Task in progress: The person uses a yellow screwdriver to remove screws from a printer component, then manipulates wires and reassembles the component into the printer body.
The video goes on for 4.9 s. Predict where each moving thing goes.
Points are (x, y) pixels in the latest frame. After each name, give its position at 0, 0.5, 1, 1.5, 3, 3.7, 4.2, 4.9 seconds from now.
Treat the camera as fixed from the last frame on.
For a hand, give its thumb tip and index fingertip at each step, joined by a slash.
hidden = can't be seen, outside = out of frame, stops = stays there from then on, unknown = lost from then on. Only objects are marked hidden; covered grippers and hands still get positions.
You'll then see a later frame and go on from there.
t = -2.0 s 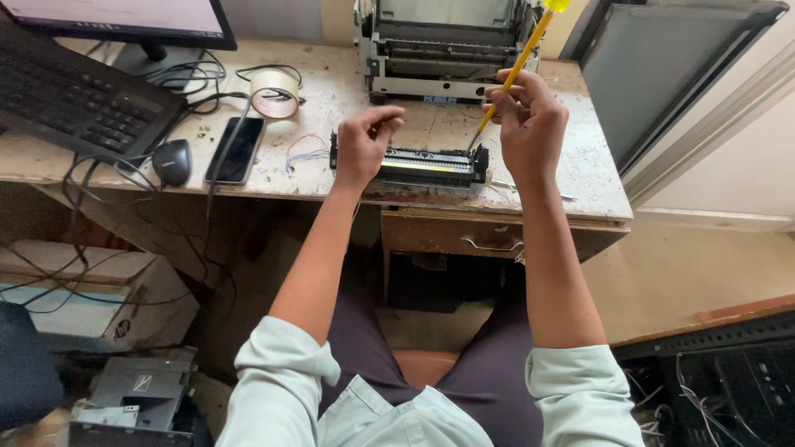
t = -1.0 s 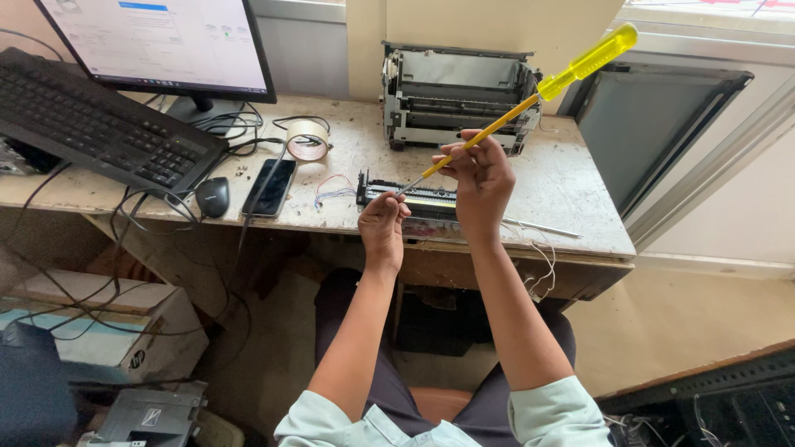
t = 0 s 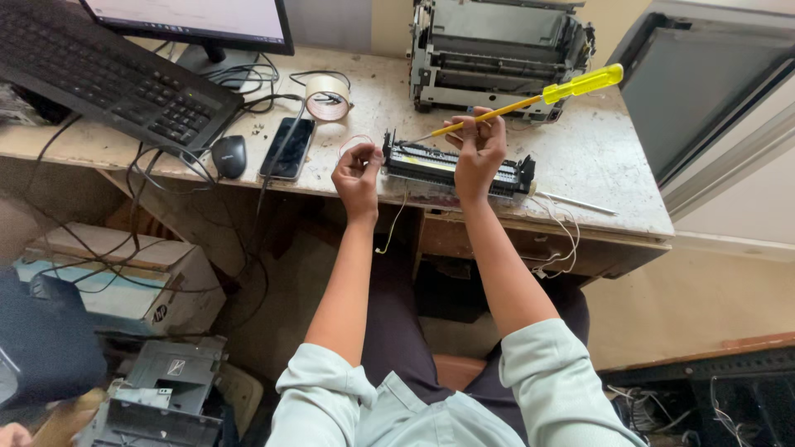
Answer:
yellow screwdriver: (519, 106) (500, 136) (493, 140) (475, 159) (472, 179) (474, 172) (474, 174) (477, 157)
right hand: (469, 118)/(471, 109) (455, 135)/(456, 132) (450, 139)/(449, 135) (442, 143)/(441, 140) (459, 162)/(466, 158) (462, 164)/(468, 164) (462, 164)/(468, 162) (468, 158)/(468, 157)

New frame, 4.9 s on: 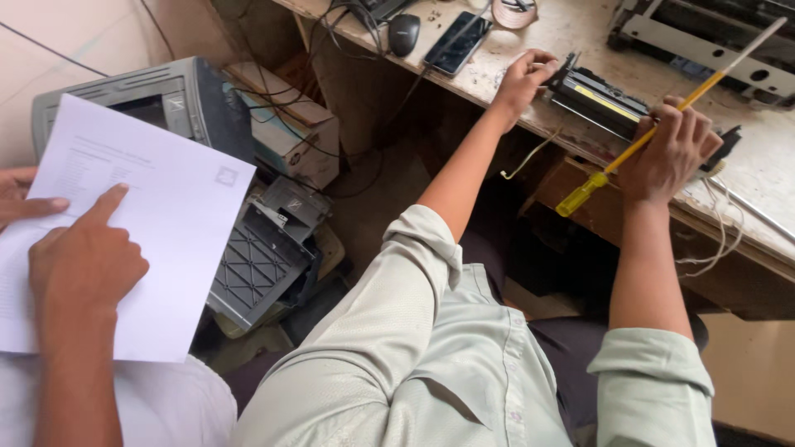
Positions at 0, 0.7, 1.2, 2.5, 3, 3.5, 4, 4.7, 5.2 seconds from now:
yellow screwdriver: (668, 118) (668, 118) (655, 146) (661, 148) (651, 155) (665, 149) stops
left hand: (555, 64)/(555, 63) (557, 64)/(557, 65) (560, 74)/(561, 74) (568, 75)/(567, 75) stops
right hand: (656, 115)/(656, 115) (657, 114)/(656, 116) (654, 124)/(659, 125) (661, 129)/(669, 129) (661, 130)/(671, 129) (661, 128)/(675, 119) stops

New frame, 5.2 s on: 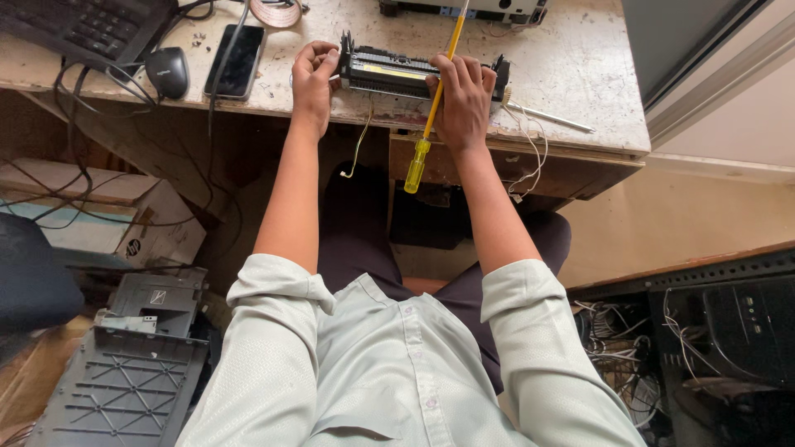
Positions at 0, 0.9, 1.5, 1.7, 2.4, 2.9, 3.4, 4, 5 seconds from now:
yellow screwdriver: (439, 92) (440, 88) (444, 84) (445, 83) (451, 78) (447, 87) (445, 86) (451, 89) (452, 102)
left hand: (335, 50)/(337, 49) (336, 52)/(338, 52) (336, 51)/(339, 53) (326, 71)/(325, 73) (371, 161)/(365, 158) (363, 150)/(358, 144) (371, 144)/(371, 147) (356, 154)/(346, 155) (322, 51)/(321, 39)
right hand: (426, 72)/(435, 60) (428, 73)/(436, 60) (431, 74)/(440, 56) (432, 74)/(440, 54) (439, 73)/(446, 54) (436, 71)/(446, 54) (434, 75)/(444, 56) (437, 73)/(447, 46) (434, 73)/(444, 46)

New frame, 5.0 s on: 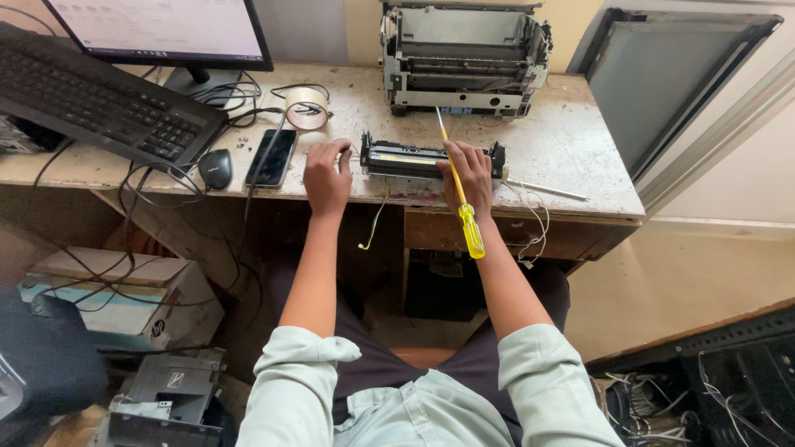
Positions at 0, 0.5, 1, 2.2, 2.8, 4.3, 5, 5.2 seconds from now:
yellow screwdriver: (457, 183) (454, 183) (454, 184) (453, 182) (455, 182) (459, 180) (434, 80) (439, 59)
left hand: (349, 149)/(348, 141) (328, 166)/(325, 165) (337, 164)/(333, 160) (369, 144)/(368, 147) (370, 145)/(370, 148) (371, 150)/(374, 136) (371, 156)/(371, 138) (370, 160)/(370, 138)
right hand: (440, 162)/(447, 141) (437, 162)/(445, 143) (438, 162)/(447, 141) (440, 162)/(450, 140) (440, 163)/(450, 141) (446, 160)/(455, 139) (417, 95)/(432, 69) (419, 76)/(425, 60)

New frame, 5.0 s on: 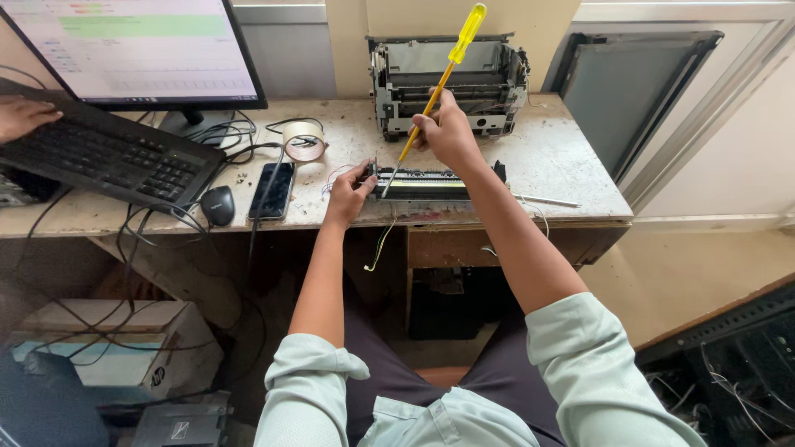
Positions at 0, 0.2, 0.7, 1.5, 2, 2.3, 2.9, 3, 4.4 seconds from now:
yellow screwdriver: (432, 102) (437, 83) (430, 89) (421, 92) (424, 94) (418, 94) (396, 99) (384, 102) (379, 97)
right hand: (418, 117)/(430, 93) (420, 100)/(424, 84) (412, 106)/(415, 97) (404, 113)/(407, 102) (408, 110)/(411, 98) (402, 111)/(406, 98) (385, 112)/(391, 98) (371, 118)/(383, 114) (368, 109)/(376, 99)

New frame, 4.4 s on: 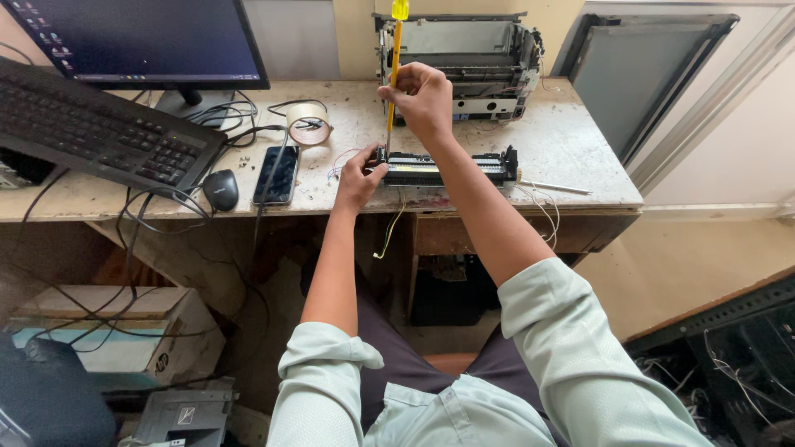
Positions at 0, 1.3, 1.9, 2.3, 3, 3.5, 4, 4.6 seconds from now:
yellow screwdriver: (394, 75) (395, 83) (549, 109) (558, 157) (567, 168) stops
left hand: (385, 165)/(382, 144) (392, 165)/(384, 143) (393, 166)/(389, 146) (392, 166)/(390, 149) (384, 148)/(377, 142) stops
right hand: (381, 88)/(390, 77) (387, 83)/(390, 72) (561, 115)/(560, 109) (554, 163)/(557, 152) (521, 178)/(524, 168) (521, 178)/(523, 168) (524, 170)/(522, 171) (520, 179)/(525, 170)

